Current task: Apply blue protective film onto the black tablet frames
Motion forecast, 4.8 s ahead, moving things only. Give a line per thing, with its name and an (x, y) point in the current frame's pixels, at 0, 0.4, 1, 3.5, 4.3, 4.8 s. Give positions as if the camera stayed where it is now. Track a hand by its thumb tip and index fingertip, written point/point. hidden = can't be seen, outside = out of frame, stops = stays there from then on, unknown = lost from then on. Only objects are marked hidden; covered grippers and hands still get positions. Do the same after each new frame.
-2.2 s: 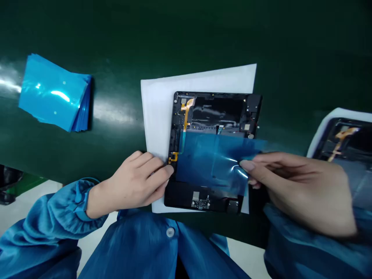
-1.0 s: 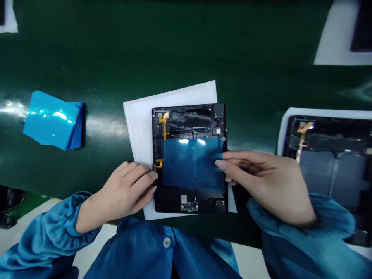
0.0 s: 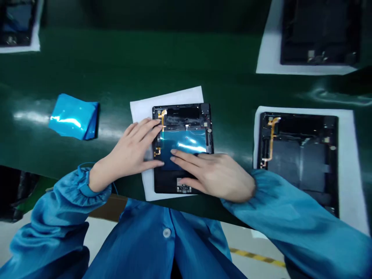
black tablet frame with white sheet: (321, 29) (321, 29) (321, 29) (195, 112) (189, 136) (189, 136)
blue protective film: (184, 150) (180, 156) (89, 24) stops
blue protective film: hidden hidden hidden (61, 120) (79, 222) (82, 205)
light blue film backing: hidden hidden hidden hidden (77, 217) (98, 191)
left hand: (162, 158)/(167, 128) (160, 171)/(160, 126) (159, 164)/(159, 125) (87, 119)/(83, 127) (80, 236)/(79, 236) (76, 210)/(75, 218)
right hand: (179, 172)/(172, 156) (172, 170)/(167, 149) (203, 173)/(194, 159) (217, 117)/(224, 124) (67, 257)/(75, 222) (95, 194)/(101, 190)

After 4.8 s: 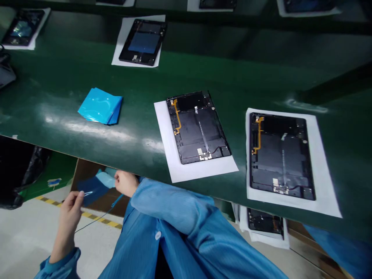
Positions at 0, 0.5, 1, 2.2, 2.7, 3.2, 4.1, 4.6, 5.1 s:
blue protective film: (91, 190) (92, 197) (197, 135) (196, 134) (196, 134) (196, 135) (193, 135) (192, 134) (190, 131)
left hand: (86, 193)/(83, 201) (101, 212)/(106, 206) (166, 154)/(157, 163) (164, 143)/(165, 141) (164, 144)/(166, 141) (164, 143)/(166, 141) (163, 142)/(164, 142) (165, 139)/(167, 138) (184, 139)/(197, 139)
right hand: (103, 181)/(109, 179) (86, 220)/(95, 213) (224, 143)/(219, 134) (203, 127)/(212, 132) (204, 128)/(211, 132) (204, 128)/(210, 131) (202, 127)/(207, 132) (203, 128)/(207, 128) (217, 124)/(215, 124)

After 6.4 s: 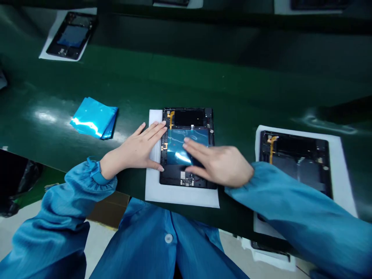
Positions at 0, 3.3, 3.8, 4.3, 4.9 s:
black tablet frame with white sheet: (295, 170) (206, 148) (75, 228) (179, 146) (187, 145)
blue protective film: (188, 147) (160, 39) stops
right hand: (186, 168)/(182, 150) (257, 149)/(240, 151) (151, 157)/(155, 152) (200, 140)/(202, 141) (210, 141)/(211, 129)

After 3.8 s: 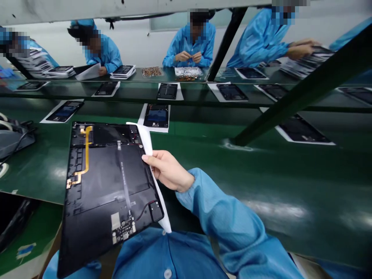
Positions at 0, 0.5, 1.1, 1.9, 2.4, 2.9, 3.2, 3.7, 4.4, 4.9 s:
black tablet frame with white sheet: (110, 190) (161, 171) (166, 170) stops
blue protective film: hidden hidden (102, 158) (68, 252) (64, 244) (122, 184) (170, 169) (172, 173) stops
right hand: (139, 158)/(142, 165) (172, 164)/(177, 167) (180, 165)/(181, 158) (73, 245)/(87, 242) (61, 268)/(68, 263) (145, 183)/(145, 189) (174, 168)/(184, 172) (175, 170)/(185, 179) stops

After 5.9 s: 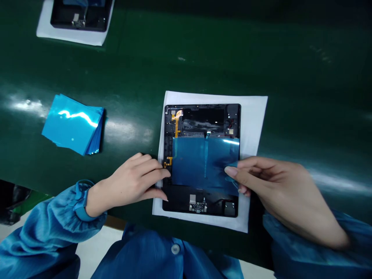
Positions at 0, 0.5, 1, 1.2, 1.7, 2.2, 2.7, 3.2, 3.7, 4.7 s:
black tablet frame with white sheet: (201, 160) (201, 160) (201, 160) (201, 160) (201, 160) (201, 160) (200, 166) (236, 209) outside hidden
blue protective film: (205, 163) (204, 161) (203, 156) (197, 156) (192, 153) (196, 152) (189, 150) (206, 173) outside hidden
left hand: (171, 197)/(168, 174) (172, 196)/(169, 172) (195, 159)/(216, 159) (176, 160)/(187, 133) (169, 176)/(169, 124) (168, 175)/(168, 123) (176, 116)/(173, 99) (190, 81)/(171, 92) (167, 91)/(161, 75) (90, 118)/(76, 112)
right hand: (219, 170)/(231, 178) (219, 173)/(229, 171) (253, 158)/(246, 154) (199, 180)/(191, 160) (177, 173)/(173, 146) (202, 175)/(195, 150) (208, 159)/(201, 143) unknown

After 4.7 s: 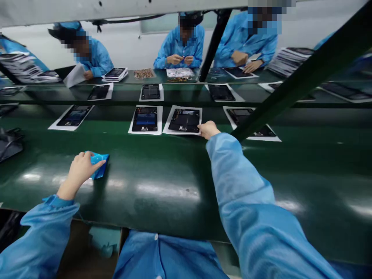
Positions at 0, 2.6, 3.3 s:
black tablet frame with white sheet: (185, 121) (176, 177) (176, 177)
blue protective film: (98, 163) (146, 189) (177, 179)
left hand: (103, 160)/(96, 158) (135, 205)/(138, 215) (152, 204)/(148, 210)
right hand: (192, 120)/(196, 122) (166, 192)/(162, 198) (183, 177)/(189, 179)

